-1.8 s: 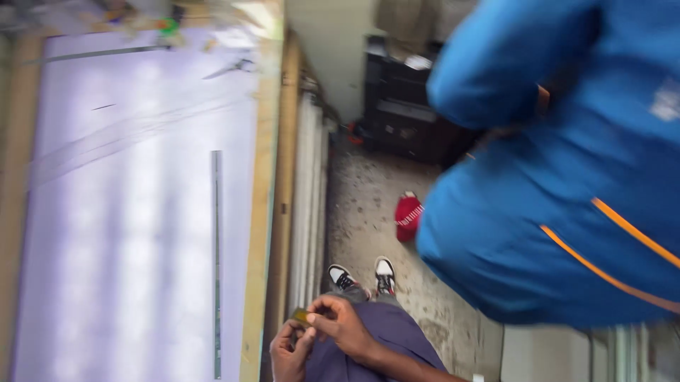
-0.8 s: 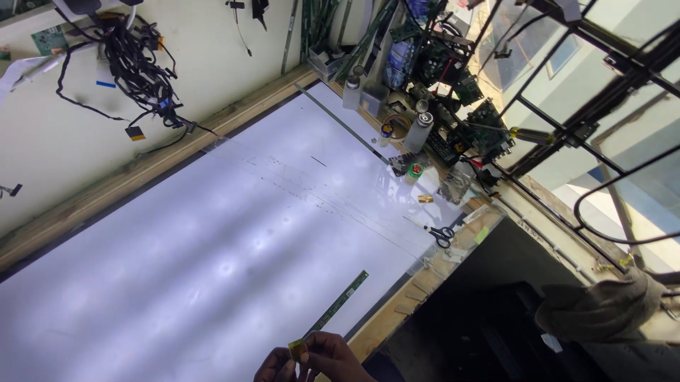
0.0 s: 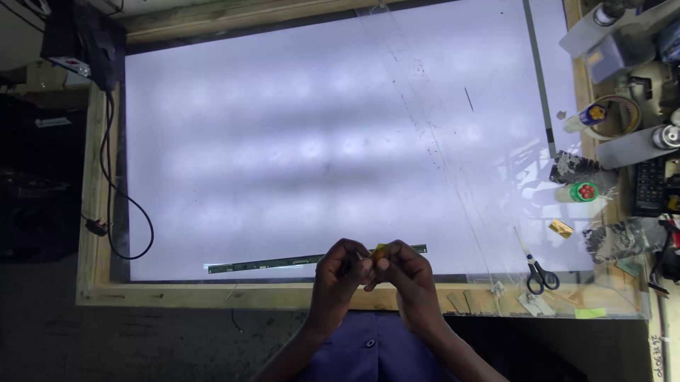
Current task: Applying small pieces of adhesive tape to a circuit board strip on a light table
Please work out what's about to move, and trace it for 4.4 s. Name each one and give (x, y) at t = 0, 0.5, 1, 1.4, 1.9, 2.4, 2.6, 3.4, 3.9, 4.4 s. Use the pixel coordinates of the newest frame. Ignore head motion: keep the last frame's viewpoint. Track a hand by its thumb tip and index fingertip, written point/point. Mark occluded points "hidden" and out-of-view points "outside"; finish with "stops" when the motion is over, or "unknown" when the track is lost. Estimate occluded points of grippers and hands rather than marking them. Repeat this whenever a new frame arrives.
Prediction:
small amber film piece: (379, 253) (343, 269) (376, 250) (360, 247) (347, 248) (343, 253) (344, 255) (344, 260) stops
left hand: (368, 260)/(367, 258) (326, 271)/(327, 272) (333, 226)/(336, 208) (336, 247)/(346, 249) (334, 254)/(337, 257) (335, 254)/(337, 254) (336, 258)/(338, 258) (338, 264)/(338, 264) stops
right hand: (378, 261)/(377, 265) (341, 277)/(343, 281) (377, 259)/(378, 262) (363, 253)/(363, 258) (350, 257)/(352, 257) (346, 260)/(347, 262) (347, 261)/(348, 263) (346, 265)/(347, 269) stops

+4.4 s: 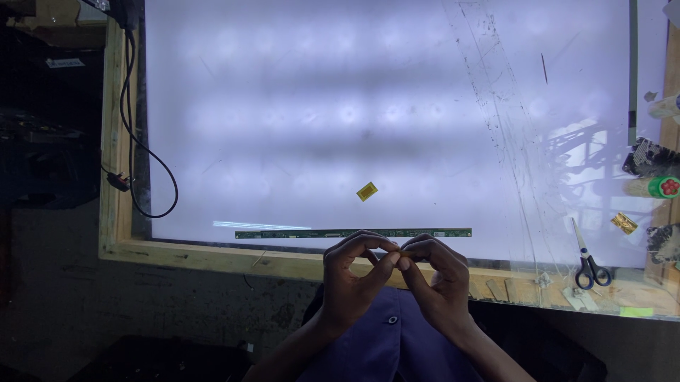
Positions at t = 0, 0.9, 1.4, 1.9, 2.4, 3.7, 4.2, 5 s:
left hand: (395, 253)/(397, 252) (386, 254)/(384, 253) (394, 263)/(391, 254) (397, 263)/(400, 258) (397, 262)/(399, 261) (392, 262)/(392, 259) (399, 263)/(401, 265) (398, 263)/(400, 266)

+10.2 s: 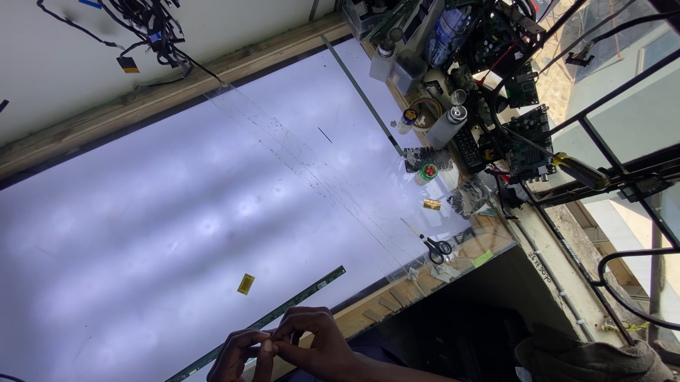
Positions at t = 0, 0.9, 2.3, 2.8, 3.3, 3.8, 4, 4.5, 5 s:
small amber film piece: hidden (278, 333) (276, 321) (277, 317) (271, 321) stops
left hand: (269, 341)/(270, 337) (257, 338)/(264, 337) (265, 334)/(265, 336) (267, 332)/(268, 335) (251, 331)/(256, 333) (265, 327)/(267, 329) (263, 327)/(264, 330) (261, 323)/(260, 325) (259, 323)/(259, 325)
right hand: (269, 342)/(272, 343) (286, 332)/(286, 333) (282, 321)/(280, 323) (286, 314)/(286, 317) (284, 328)/(282, 321) (278, 319)/(278, 323) (277, 326)/(280, 329) (275, 323)/(274, 325) (273, 325)/(271, 328)

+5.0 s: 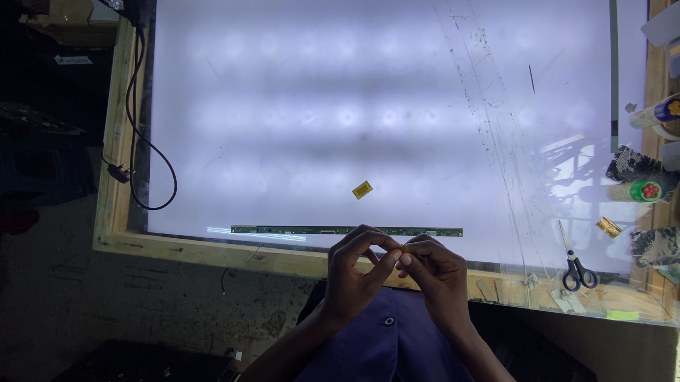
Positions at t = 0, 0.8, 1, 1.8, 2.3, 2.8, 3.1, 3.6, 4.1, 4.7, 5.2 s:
small amber film piece: (407, 249) (403, 253) (401, 252) (404, 252) (408, 246) (410, 245) (410, 244) (408, 246) (406, 248) (404, 246) (426, 217)
left hand: (398, 250)/(398, 252) (396, 254)/(398, 254) (396, 253)/(396, 253) (396, 252)/(396, 248) (393, 254)/(393, 256) (392, 249)/(395, 250) (397, 251)/(397, 253) (395, 254)/(399, 256) (396, 254)/(396, 258) (392, 248)/(395, 249) (380, 240)/(382, 238)
right hand: (401, 257)/(396, 257) (399, 260)/(395, 260) (398, 261)/(394, 260) (400, 259)/(395, 260) (409, 254)/(405, 251) (408, 254)/(407, 253) (407, 254)/(411, 252) (405, 255)/(410, 255) (403, 256)/(407, 257) (403, 256)/(406, 255) (424, 224)/(428, 227)

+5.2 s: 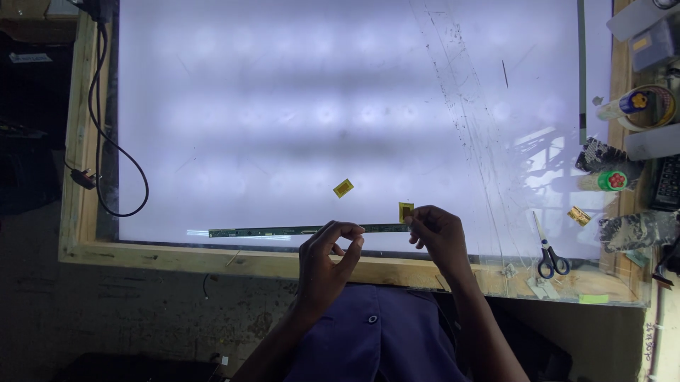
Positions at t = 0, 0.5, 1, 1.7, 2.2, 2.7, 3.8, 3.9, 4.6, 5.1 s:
small amber film piece: (406, 212) (424, 186) stops
small amber film piece: (342, 188) (342, 188) (342, 188) (340, 188) (339, 189) (375, 221) (386, 275) (385, 282) (380, 265) (381, 265)
left hand: (361, 238)/(363, 235) (349, 232)/(352, 229) (340, 195)/(330, 183) (331, 198)/(342, 179) (332, 201)/(341, 184) (371, 231)/(380, 212) (370, 267)/(368, 266) (372, 272)/(368, 269) (371, 259)/(374, 256) (374, 259)/(375, 257)
right hand: (405, 220)/(409, 222) (437, 193)/(440, 184) (437, 207)/(435, 203) (407, 218)/(406, 214) (404, 222)/(402, 218) (375, 224)/(372, 218) (406, 248)/(380, 273) (387, 264)/(386, 281) (384, 257)/(385, 271) (383, 262)/(389, 272)

